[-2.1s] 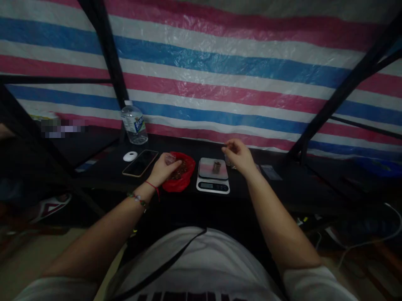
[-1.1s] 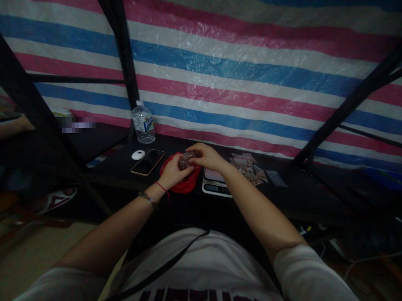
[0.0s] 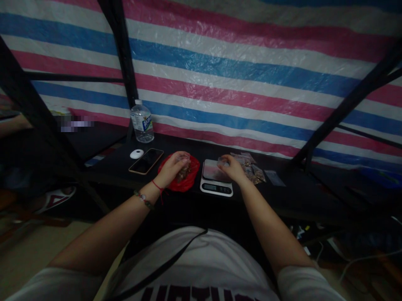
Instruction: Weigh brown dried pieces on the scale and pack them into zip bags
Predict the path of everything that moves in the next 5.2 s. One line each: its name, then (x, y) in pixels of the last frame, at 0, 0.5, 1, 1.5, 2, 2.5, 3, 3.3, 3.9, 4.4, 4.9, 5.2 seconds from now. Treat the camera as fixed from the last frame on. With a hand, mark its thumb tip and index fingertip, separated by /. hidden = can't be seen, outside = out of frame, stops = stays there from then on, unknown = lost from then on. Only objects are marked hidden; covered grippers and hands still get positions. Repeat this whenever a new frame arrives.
small clear plastic cup: (222, 164) (218, 169) (218, 169) (218, 169) (218, 169) (218, 169) (218, 169) (218, 169) (218, 169) (223, 168) (204, 183) (203, 184)
small clear zip bag: (183, 168) (189, 187) (209, 183) (209, 182) (208, 181) (207, 187) (210, 185) (211, 183) (254, 164) (248, 167) stops
left hand: (188, 160)/(188, 156) (190, 173)/(207, 178) (212, 185)/(212, 181) (206, 174)/(203, 173) (206, 174)/(202, 174) (207, 179)/(206, 180) (205, 177)/(204, 177) (205, 175)/(202, 176) (204, 178)/(205, 168) (222, 171)/(224, 160) (208, 182)/(205, 186) (208, 181)/(204, 184)
right hand: (220, 165)/(221, 158) (214, 174)/(213, 159) (216, 177)/(217, 172) (214, 175)/(215, 174) (214, 174)/(213, 175) (210, 180)/(208, 180) (213, 177)/(211, 177) (217, 171)/(215, 173) (257, 155)/(259, 155) (231, 188)/(237, 193) (227, 189)/(234, 195) (227, 189)/(235, 195)

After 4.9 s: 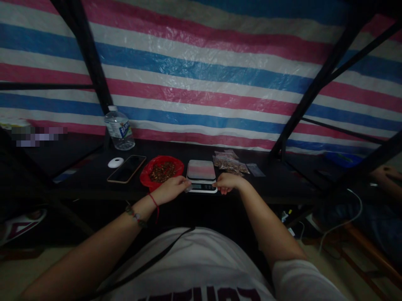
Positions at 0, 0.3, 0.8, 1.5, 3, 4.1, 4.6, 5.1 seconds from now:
small clear plastic cup: (187, 184) (187, 184) (186, 185) (193, 167) (200, 169) hidden hidden hidden
small clear zip bag: (256, 170) (256, 170) (256, 170) (256, 170) (211, 153) (182, 170) (172, 169) (156, 165)
left hand: (190, 182)/(189, 186) (191, 181)/(189, 185) (192, 182)/(189, 187) (198, 171)/(196, 163) (190, 162)/(194, 169) (181, 172)/(179, 177) (174, 171)/(173, 174) (165, 168)/(164, 158)
right hand: (211, 186)/(219, 192) (212, 186)/(220, 192) (212, 187)/(220, 191) (220, 180)/(224, 186) (219, 159)/(215, 158) (187, 167)/(183, 165) (177, 172)/(173, 175) (176, 164)/(173, 158)

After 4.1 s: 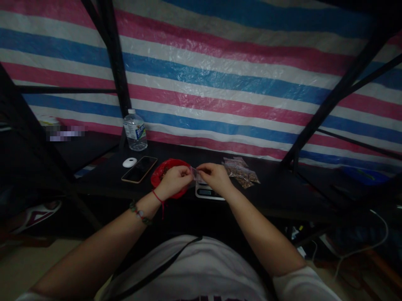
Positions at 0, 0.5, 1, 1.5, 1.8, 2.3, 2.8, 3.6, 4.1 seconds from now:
small clear plastic cup: hidden hidden hidden (212, 174) (193, 164) (176, 163) (178, 163) (180, 162) (204, 163)
small clear zip bag: (195, 175) (186, 173) (171, 168) (171, 174) (166, 171) (165, 171) (164, 171) (160, 163) (165, 172)
left hand: (194, 176)/(191, 181) (187, 175)/(185, 178) (178, 171)/(177, 161) (175, 180)/(173, 178) (169, 175)/(169, 174) (167, 175)/(167, 173) (168, 175)/(167, 172) (168, 164)/(166, 159) (166, 175)/(168, 175)
right hand: (199, 172)/(195, 170) (188, 176)/(184, 179) (188, 168)/(185, 162) (211, 173)/(209, 165) (190, 170)/(191, 161) (178, 164)/(175, 165) unknown

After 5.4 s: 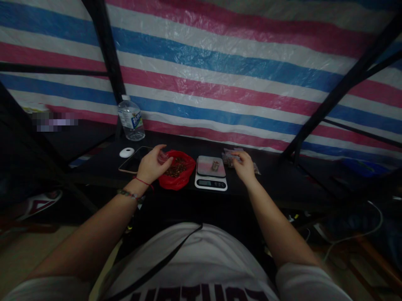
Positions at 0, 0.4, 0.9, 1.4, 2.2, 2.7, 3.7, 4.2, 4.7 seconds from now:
small clear plastic cup: (215, 166) (215, 166) (215, 166) (216, 165) (212, 155) (184, 156) (182, 168) (181, 169) (181, 166)
small clear zip bag: (163, 157) (164, 158) (164, 158) (168, 160) (172, 162) (174, 162) (170, 169) (170, 169) (168, 163)
left hand: (172, 159)/(166, 147) (173, 161)/(167, 147) (174, 160)/(167, 147) (176, 165)/(169, 149) (180, 165)/(173, 160) (184, 166)/(178, 158) (174, 177)/(172, 173) (172, 174)/(172, 172) (174, 169)/(173, 165)
right hand: (234, 158)/(231, 155) (235, 158)/(232, 156) (234, 160)/(230, 155) (217, 166)/(219, 160) (207, 160)/(213, 151) (180, 162)/(179, 153) (187, 171)/(180, 173) (186, 173)/(177, 172) (181, 172)/(175, 168)

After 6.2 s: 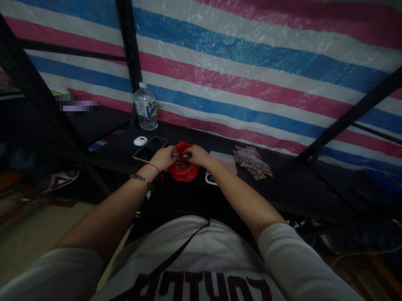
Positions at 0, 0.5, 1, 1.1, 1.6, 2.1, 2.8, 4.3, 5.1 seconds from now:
small clear plastic cup: (186, 156) (181, 156) (187, 152) (188, 150) (202, 151) (199, 153) (198, 154) (226, 161) (226, 161)
small clear zip bag: (175, 154) (175, 155) (175, 147) (171, 143) (175, 146) (180, 151) (180, 151) (208, 177) (203, 161)
left hand: (177, 158)/(176, 154) (176, 159)/(178, 156) (181, 150)/(181, 145) (180, 146)/(177, 140) (185, 150)/(180, 141) (187, 155)/(186, 149) (187, 154)/(185, 148) (211, 184)/(214, 169) (207, 167)/(205, 155)
right hand: (188, 159)/(185, 159) (184, 161)/(181, 161) (184, 159)/(183, 152) (185, 158)/(185, 150) (198, 160)/(197, 150) (195, 160)/(192, 152) (195, 159)/(193, 151) (208, 177)/(205, 182) (227, 170)/(219, 164)

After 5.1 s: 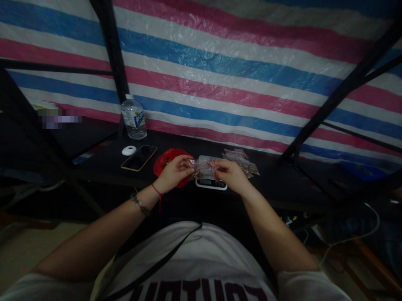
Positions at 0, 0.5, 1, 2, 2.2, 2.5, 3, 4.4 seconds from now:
small clear plastic cup: (212, 165) (212, 165) (213, 163) (201, 173) (202, 172) (205, 168) (219, 163) hidden
small clear zip bag: (190, 166) (197, 181) (189, 168) (194, 178) (194, 178) (192, 174) (182, 180) (203, 177)
left hand: (195, 170)/(193, 159) (204, 191)/(205, 173) (198, 173)/(192, 164) (204, 186)/(202, 174) (204, 185)/(202, 173) (201, 180)/(198, 171) (183, 163)/(200, 167) (201, 174)/(199, 173)
right hand: (213, 172)/(206, 167) (200, 184)/(195, 177) (212, 162)/(213, 153) (201, 181)/(198, 163) (202, 179)/(200, 157) (207, 177)/(202, 157) (214, 167)/(217, 155) (206, 170)/(207, 170)

